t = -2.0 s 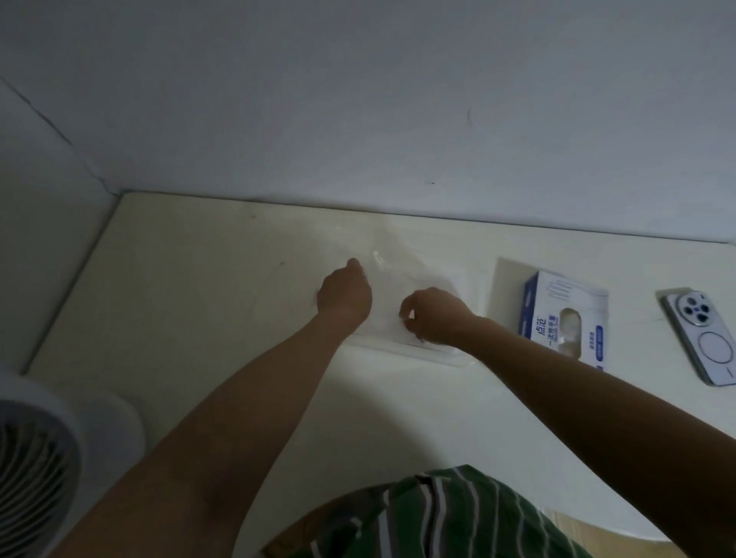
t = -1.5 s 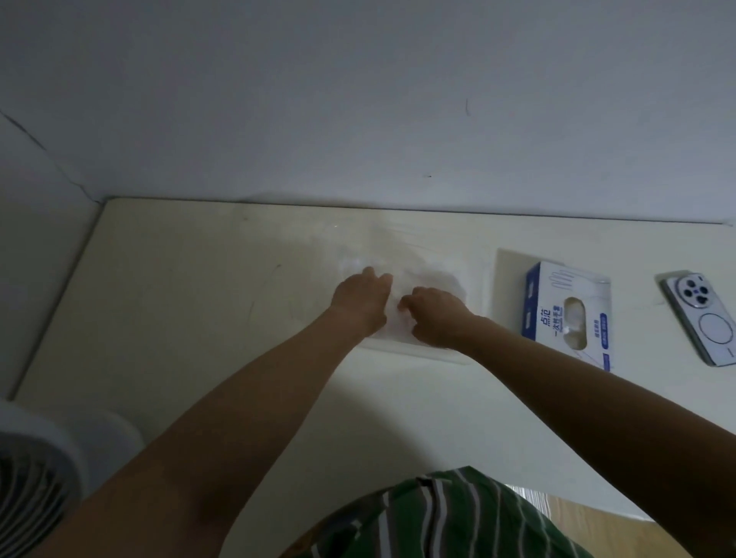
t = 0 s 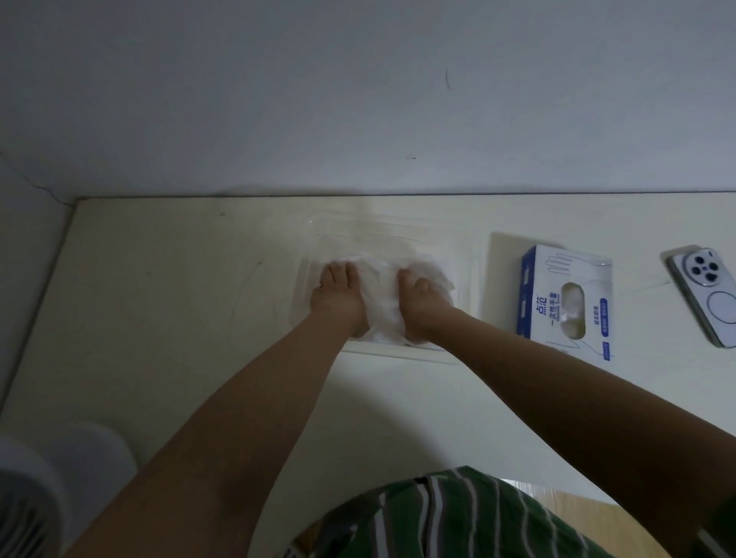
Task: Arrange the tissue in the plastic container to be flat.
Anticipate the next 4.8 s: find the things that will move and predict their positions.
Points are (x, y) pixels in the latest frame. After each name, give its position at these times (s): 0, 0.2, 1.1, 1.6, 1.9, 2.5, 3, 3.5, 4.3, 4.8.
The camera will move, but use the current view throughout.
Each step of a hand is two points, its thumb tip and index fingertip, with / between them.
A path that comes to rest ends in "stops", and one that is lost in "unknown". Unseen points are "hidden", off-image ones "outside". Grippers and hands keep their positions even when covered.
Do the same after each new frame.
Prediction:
thin translucent plastic sheet: hidden hidden hidden (605, 295) (599, 282) (501, 278) (393, 303) (384, 302) (383, 301) (377, 298)
left hand: (359, 317)/(344, 259) (365, 307)/(351, 262) (552, 346)/(545, 283) (553, 345)/(543, 278) (592, 297)/(565, 250) (460, 232)/(451, 249) (344, 248)/(341, 254) (365, 307)/(364, 272) (354, 295)/(347, 266) (546, 251)/(543, 254)
right hand: (406, 329)/(408, 264) (396, 327)/(402, 271) (573, 314)/(567, 292) (630, 262)/(627, 270) (624, 257)/(628, 286) (532, 248)/(513, 274) (392, 266)/(379, 256) (388, 319)/(381, 268) (404, 308)/(388, 268) (568, 268)/(558, 273)

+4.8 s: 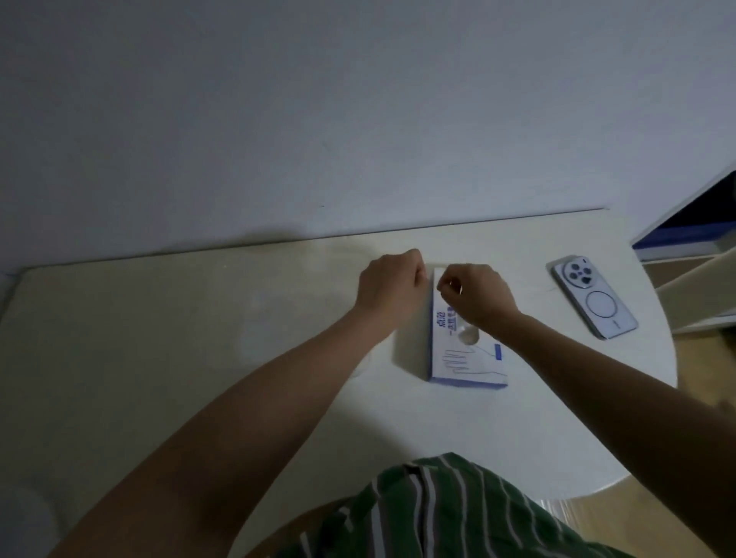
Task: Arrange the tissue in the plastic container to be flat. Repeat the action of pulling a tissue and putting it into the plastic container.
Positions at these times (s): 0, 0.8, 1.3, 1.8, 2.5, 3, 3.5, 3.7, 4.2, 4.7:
thin translucent plastic sheet: hidden (479, 319) (503, 295) (412, 299) (287, 330) (283, 337) (291, 332) stops
left hand: (417, 269)/(418, 272) (456, 350)/(433, 292) (459, 318)/(435, 294) (388, 254)/(391, 257) (273, 290)/(256, 291) (256, 304)/(261, 302) (279, 351)/(268, 306) (275, 345)/(264, 300) (281, 276)/(279, 282) (459, 315)/(451, 283)
right hand: (447, 282)/(443, 289) (467, 310)/(469, 310) (499, 255)/(493, 280) (418, 287)/(420, 302) (322, 289)/(310, 286) (303, 317)/(288, 299) (324, 357)/(310, 300) (329, 348)/(316, 298) (311, 277)/(305, 275) (461, 318)/(463, 303)

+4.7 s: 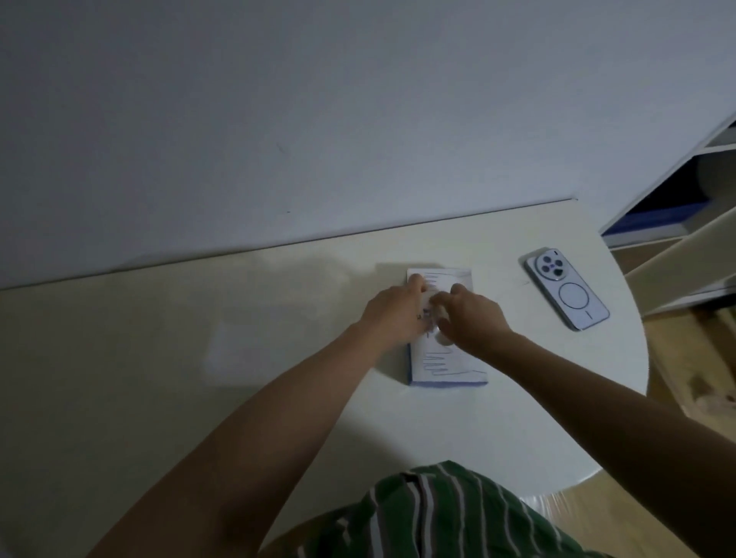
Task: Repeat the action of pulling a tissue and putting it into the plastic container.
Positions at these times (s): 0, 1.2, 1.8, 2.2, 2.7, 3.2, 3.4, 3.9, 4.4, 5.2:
thin translucent plastic sheet: hidden (422, 270) (297, 343) (244, 353) (241, 353) (255, 344) (254, 343) (270, 349) stops
left hand: (432, 317)/(424, 285) (418, 288)/(398, 255) (307, 304)/(297, 306) (233, 303)/(233, 315) (243, 329)/(255, 313) (259, 379)/(259, 307) (258, 377)/(259, 306) (319, 268)/(320, 271) (439, 337)/(428, 295) (450, 344)/(424, 277)
right hand: (436, 320)/(437, 304) (440, 264)/(448, 298) (317, 295)/(351, 330) (255, 297)/(242, 296) (272, 351)/(267, 317) (287, 371)/(285, 304) (286, 373)/(284, 302) (342, 271)/(336, 273) (443, 323)/(443, 305) (463, 252)/(471, 278)

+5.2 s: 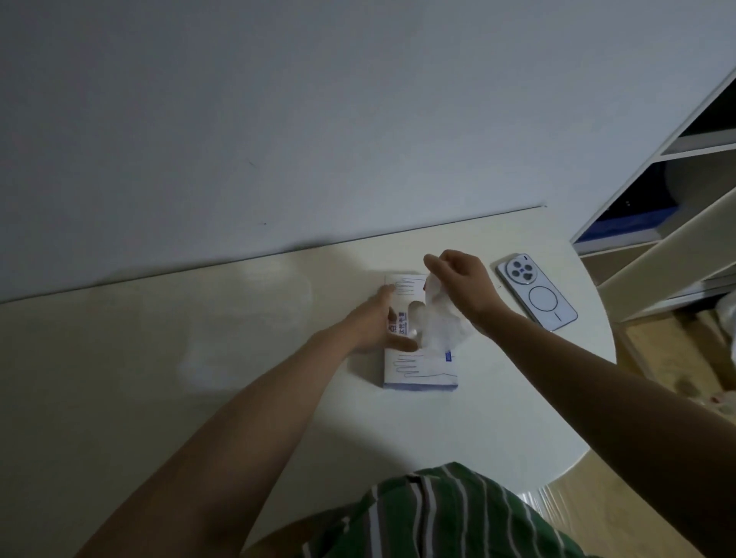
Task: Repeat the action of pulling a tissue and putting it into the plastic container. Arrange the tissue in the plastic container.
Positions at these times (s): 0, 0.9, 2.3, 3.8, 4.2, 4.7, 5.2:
thin translucent plastic sheet: (442, 316) (261, 325) (250, 353) (235, 352) (235, 352) (235, 352) hidden
thin translucent plastic sheet: hidden hidden hidden (416, 328) (416, 305) (355, 301) (257, 341)
left hand: (418, 347)/(395, 284) (244, 298)/(236, 310) (226, 382)/(227, 318) (413, 354)/(401, 304) (419, 350)/(404, 311) (325, 284)/(328, 277) (223, 300)/(223, 298)
right hand: (426, 258)/(435, 282) (276, 287)/(280, 297) (274, 383)/(266, 316) (412, 321)/(417, 322) (432, 265)/(437, 290) (354, 264)/(367, 303) (289, 305)/(274, 313)

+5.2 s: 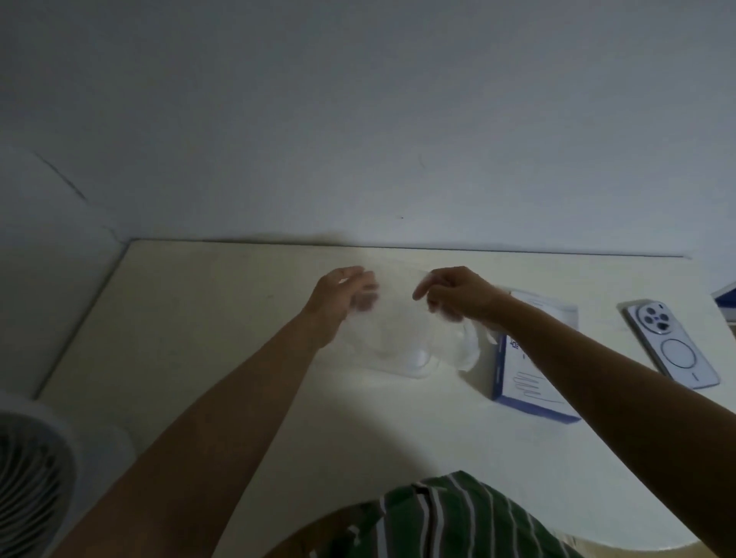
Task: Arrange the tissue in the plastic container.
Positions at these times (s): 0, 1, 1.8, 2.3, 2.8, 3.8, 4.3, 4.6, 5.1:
thin translucent plastic sheet: (400, 320) (369, 331) (367, 330) (360, 326) (360, 326) (360, 326) hidden hidden hidden
thin translucent plastic sheet: hidden hidden hidden hidden hidden (542, 333) (395, 315) (373, 321) (360, 322)
left hand: (375, 277)/(370, 275) (353, 316)/(363, 299) (346, 324)/(343, 303) (499, 294)/(499, 293) (528, 368)/(521, 325) (482, 294)/(485, 280) (359, 271)/(362, 273) (341, 285)/(336, 289) (345, 293)/(344, 275)
right hand: (434, 294)/(419, 298) (372, 342)/(367, 306) (390, 328)/(387, 319) (522, 313)/(515, 316) (538, 352)/(538, 343) (516, 279)/(505, 310) (416, 307)/(426, 319) (411, 253)/(405, 246) (379, 332)/(373, 302)

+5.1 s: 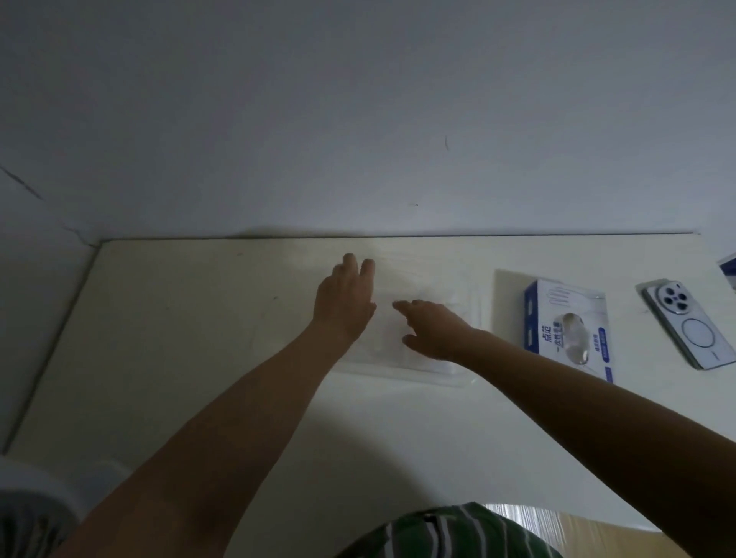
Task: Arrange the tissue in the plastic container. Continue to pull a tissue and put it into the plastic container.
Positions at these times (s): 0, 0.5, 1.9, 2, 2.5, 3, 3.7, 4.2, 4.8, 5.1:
thin translucent plastic sheet: (389, 328) (397, 332) (428, 366) (426, 366) (432, 422) (432, 422) (432, 422) hidden hidden hidden
thin translucent plastic sheet: hidden hidden hidden hidden hidden hidden (575, 341) (617, 344) (449, 343) (442, 342)
left hand: (366, 295)/(362, 275) (382, 362)/(374, 305) (417, 382)/(390, 343) (413, 377)/(390, 341) (418, 359)/(404, 341) (607, 385)/(610, 379) (567, 361)/(556, 353) (649, 375)/(606, 317) (440, 331)/(430, 313) (425, 315)/(425, 317)
right hand: (404, 335)/(394, 301) (415, 358)/(420, 293) (447, 370)/(427, 339) (443, 364)/(424, 334) (430, 338)/(428, 334) (581, 340)/(577, 350) (580, 329)/(581, 333) (667, 307)/(651, 334) (473, 326)/(463, 311) (455, 318)/(455, 315)

